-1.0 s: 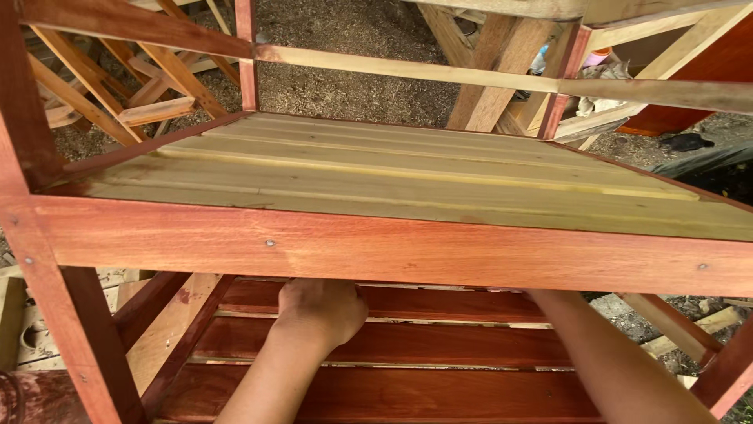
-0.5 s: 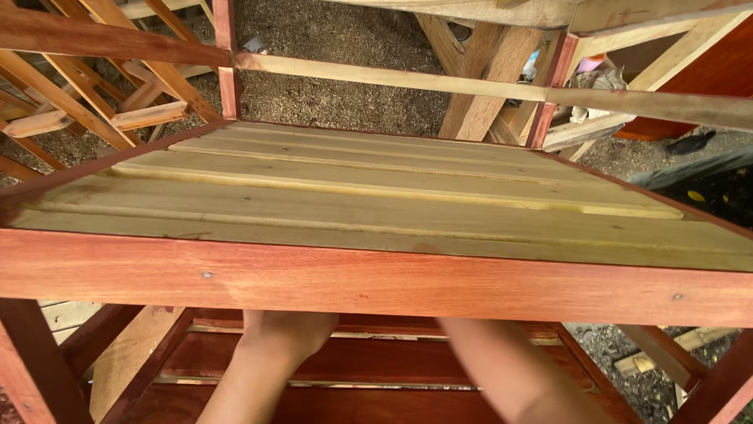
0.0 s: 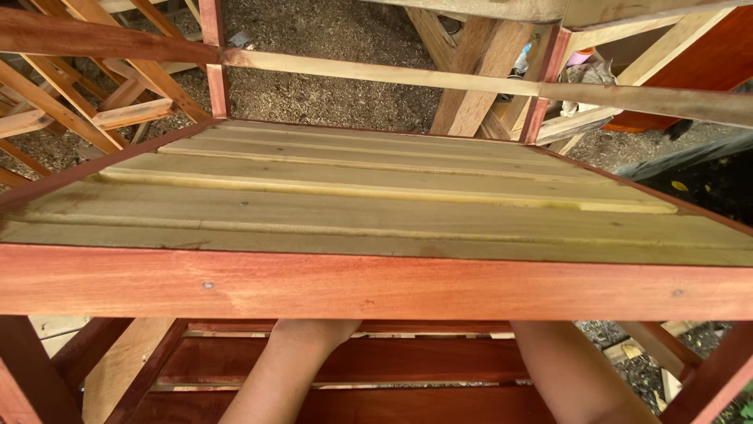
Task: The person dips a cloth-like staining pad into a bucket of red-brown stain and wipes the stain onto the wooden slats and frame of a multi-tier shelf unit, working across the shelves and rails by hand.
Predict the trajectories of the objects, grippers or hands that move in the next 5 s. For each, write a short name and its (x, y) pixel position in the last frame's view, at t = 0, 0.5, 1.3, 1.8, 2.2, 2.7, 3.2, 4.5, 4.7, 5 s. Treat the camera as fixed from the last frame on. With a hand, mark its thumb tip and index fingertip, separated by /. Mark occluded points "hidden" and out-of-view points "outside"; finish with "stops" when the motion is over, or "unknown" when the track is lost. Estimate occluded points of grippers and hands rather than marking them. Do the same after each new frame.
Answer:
red-brown stained cloth pad: hidden (379, 313) (365, 300) (376, 312) (320, 317) (238, 325) (528, 317) (568, 381) (633, 377) (567, 356)
left hand: (362, 284)/(361, 266) (328, 302)/(325, 288) (244, 322)/(240, 304) (283, 315)/(281, 297) (336, 314)/(338, 299) (223, 350)/(204, 290) (278, 361)/(271, 304) (313, 352)/(312, 301) (321, 361)/(318, 308) (352, 358)/(347, 305)
right hand: (482, 237)/(488, 234) (370, 246)/(370, 246) (336, 247)/(344, 238) (352, 261)/(358, 248) (471, 257)/(479, 244) (213, 314)/(224, 291) (508, 311)/(506, 284) (563, 396)/(546, 350) (592, 399)/(569, 360) (529, 356)/(531, 322)

